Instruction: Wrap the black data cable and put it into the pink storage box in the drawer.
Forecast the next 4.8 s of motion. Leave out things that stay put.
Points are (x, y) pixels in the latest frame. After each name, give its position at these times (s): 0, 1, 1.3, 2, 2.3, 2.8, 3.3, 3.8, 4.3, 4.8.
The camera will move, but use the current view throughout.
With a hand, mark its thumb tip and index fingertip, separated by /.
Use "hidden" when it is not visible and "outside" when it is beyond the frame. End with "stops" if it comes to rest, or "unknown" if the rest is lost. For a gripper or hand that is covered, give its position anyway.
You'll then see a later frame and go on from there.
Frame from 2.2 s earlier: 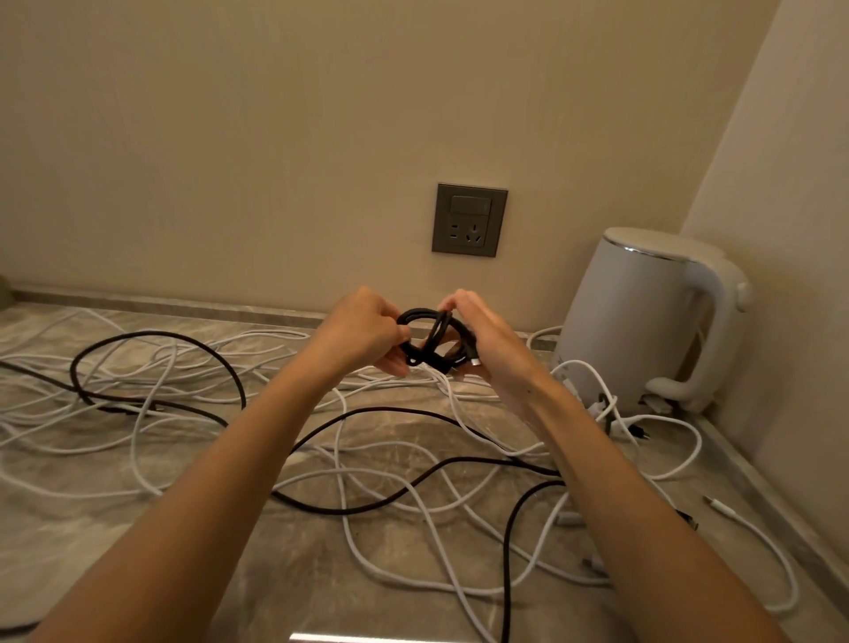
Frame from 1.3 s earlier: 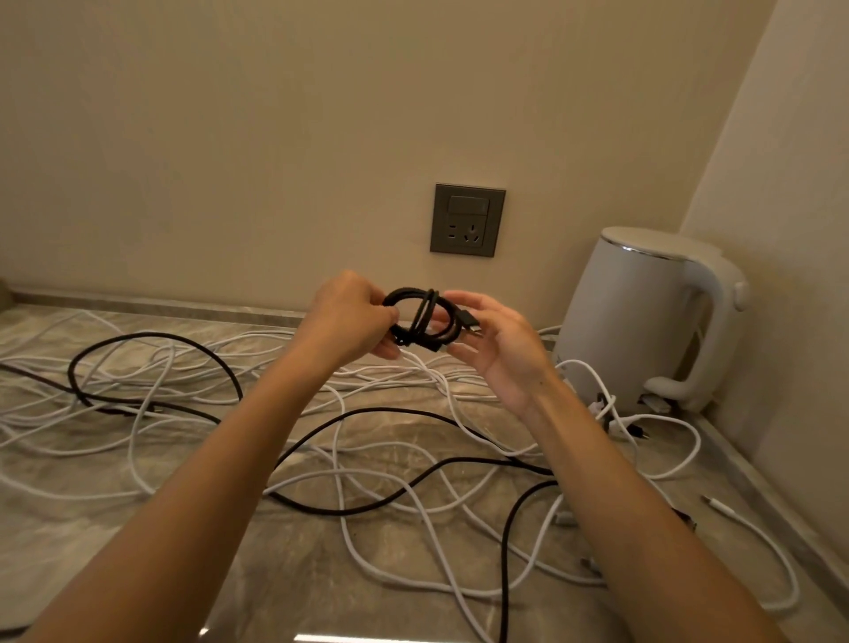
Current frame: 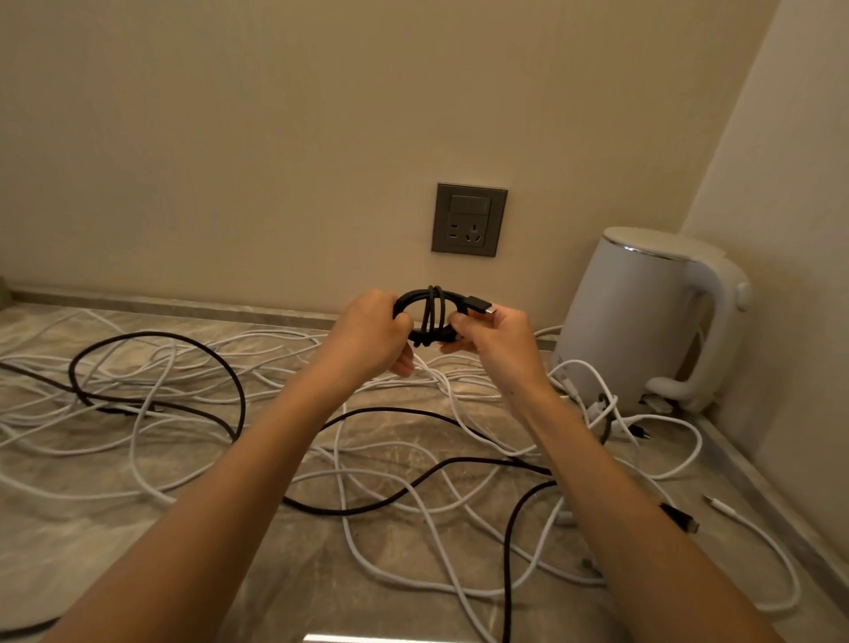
black data cable: (432, 314) (432, 328) (439, 314) (423, 319) (420, 320) (295, 373) outside hidden hidden outside
left hand: (404, 312)/(414, 326) (413, 315)/(401, 332) (443, 303)/(417, 308) (407, 280)/(403, 300) (399, 306)/(400, 298) (261, 362)/(263, 362) outside unknown
right hand: (449, 317)/(444, 319) (449, 322)/(439, 330) (442, 317)/(438, 321) (441, 328)/(433, 329) (441, 323)/(432, 326) (319, 376)/(306, 382) outside unknown

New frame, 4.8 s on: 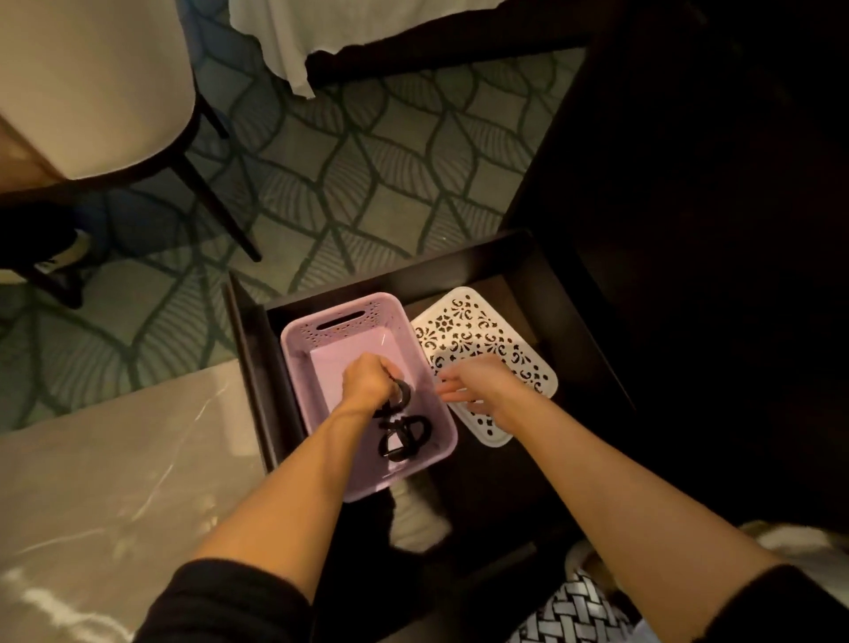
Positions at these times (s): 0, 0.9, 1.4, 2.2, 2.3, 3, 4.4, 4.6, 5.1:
left hand: (392, 392)/(405, 383) (389, 382)/(388, 390) (394, 379)/(398, 377) unknown
right hand: (448, 375)/(439, 379) (433, 383)/(425, 386) (445, 381)/(433, 383) unknown

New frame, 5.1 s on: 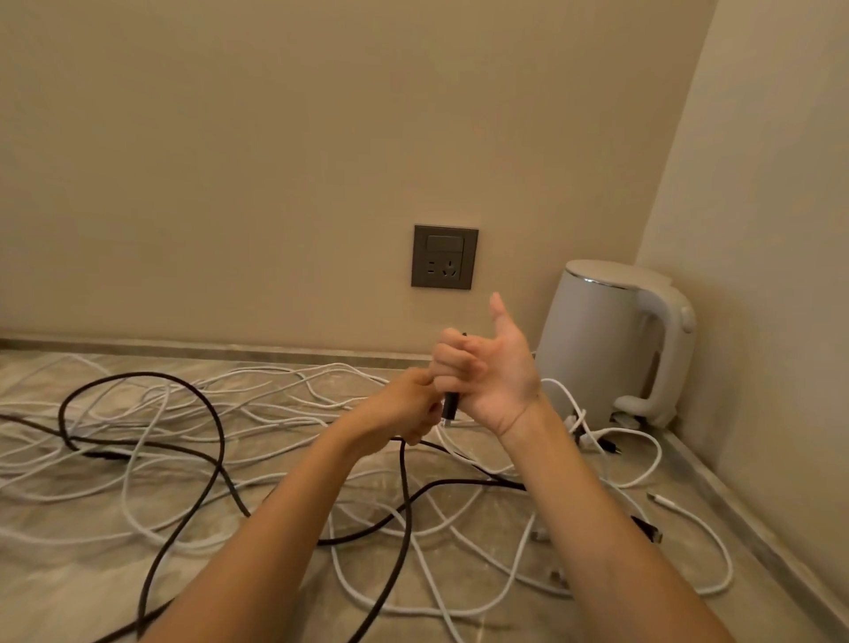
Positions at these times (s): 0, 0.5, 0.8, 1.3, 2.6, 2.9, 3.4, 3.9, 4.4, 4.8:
black data cable: (406, 517) (312, 502) (309, 493) (340, 460) (458, 376) (447, 373) (460, 385) (471, 345) (465, 371) (454, 371)
left hand: (445, 384)/(445, 402) (436, 410)/(437, 428) (433, 382)/(425, 390) (420, 312)/(417, 322) (429, 359)/(422, 385) (427, 330)/(416, 349) (425, 360)/(434, 381) (443, 423)/(446, 440) (433, 376)/(424, 386) (433, 328)/(427, 341)
right hand: (489, 293)/(473, 347) (508, 288)/(466, 329) (475, 296)/(440, 361) (457, 290)/(452, 373) (465, 305)/(439, 386) (455, 307)/(439, 392) (500, 287)/(478, 346) (517, 292)/(464, 337) (476, 302)/(444, 382) (461, 301)/(457, 387)

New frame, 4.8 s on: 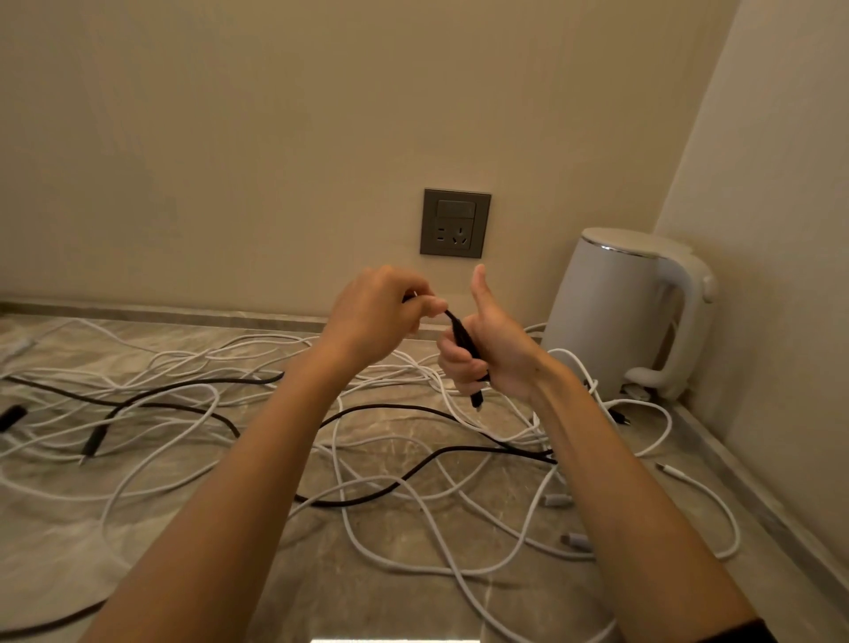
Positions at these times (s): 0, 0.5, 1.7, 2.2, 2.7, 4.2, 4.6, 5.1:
black data cable: (464, 339) (456, 314) (473, 318) (485, 313) (446, 359) (488, 302) (478, 288) (478, 293)
left hand: (445, 294)/(438, 307) (453, 291)/(471, 330) (456, 286)/(449, 337) (462, 285)/(465, 332) (459, 302)/(447, 337) (459, 311)/(476, 343) (439, 300)/(460, 313) (446, 298)/(466, 322)
right hand: (474, 266)/(468, 354) (504, 256)/(488, 333) (503, 292)/(478, 321) (534, 286)/(492, 318) (463, 298)/(456, 323) (519, 281)/(513, 290) (513, 272)/(506, 293) (510, 275)/(510, 304)

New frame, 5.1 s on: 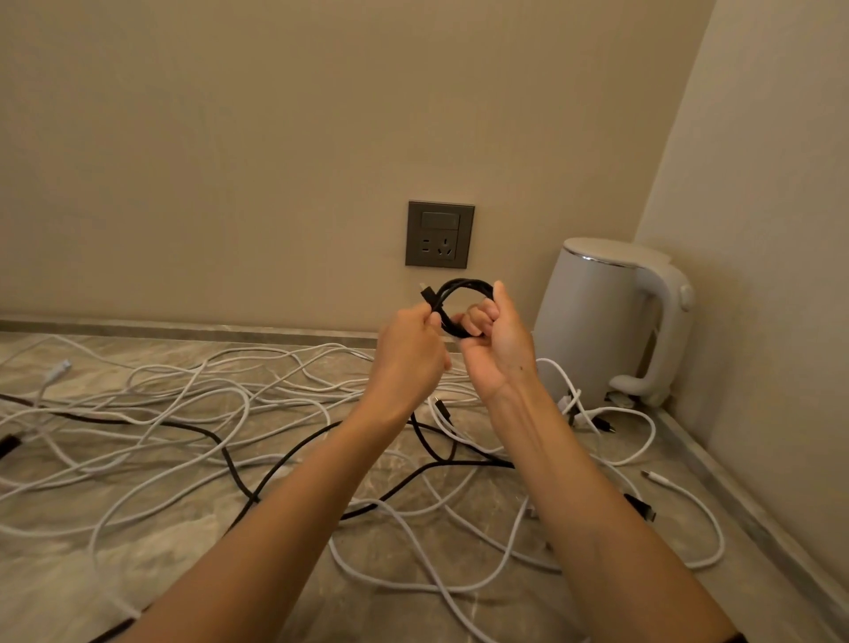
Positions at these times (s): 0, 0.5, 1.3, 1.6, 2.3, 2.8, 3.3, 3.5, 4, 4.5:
black data cable: (462, 305) (463, 309) (455, 312) (437, 353) (434, 330) (471, 293) (464, 292) (455, 307) (434, 376) (445, 330)
left hand: (430, 310)/(450, 333) (436, 322)/(444, 335) (432, 350)/(421, 381) (411, 343)/(408, 356) (427, 276)/(438, 301) (461, 313)/(469, 346) (440, 320)/(436, 352) (425, 334)/(422, 357) (402, 311)/(386, 324) (437, 290)/(437, 299)
right hand: (493, 286)/(493, 315) (489, 291)/(486, 310) (473, 278)/(499, 302) (439, 306)/(465, 320) (442, 289)/(426, 324) (505, 271)/(497, 291) (493, 263)/(508, 293) (480, 272)/(501, 306) (423, 336)/(448, 363) (445, 292)/(433, 315)

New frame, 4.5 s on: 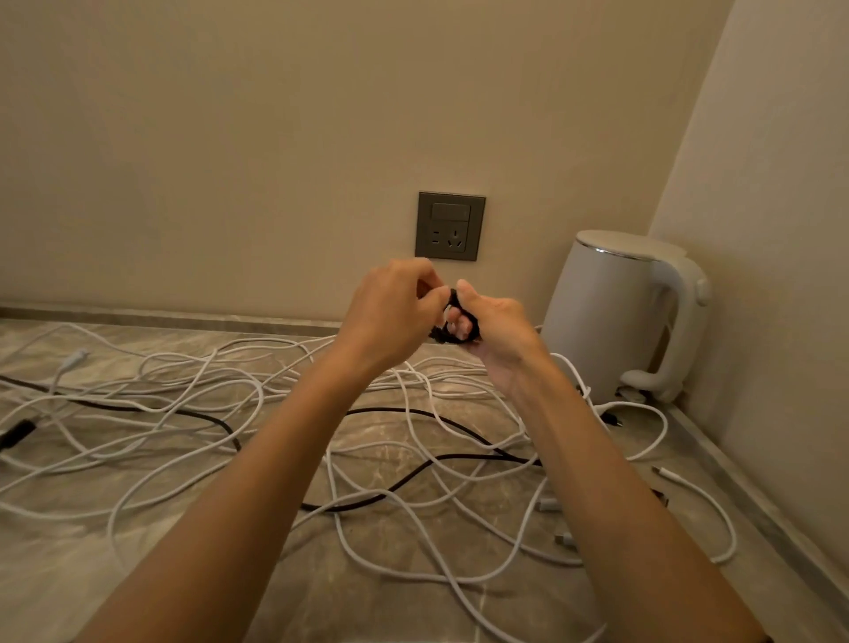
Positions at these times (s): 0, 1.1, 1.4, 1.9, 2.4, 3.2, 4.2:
left hand: (448, 281)/(448, 290) (454, 300)/(445, 307) (456, 313)/(441, 321) (443, 307)/(442, 299) (433, 305)/(430, 301) (432, 298)/(427, 299) (418, 326)/(426, 310)
right hand: (456, 284)/(443, 307) (455, 296)/(449, 303) (459, 305)/(453, 312) (455, 297)/(445, 304) (447, 296)/(435, 302) stops

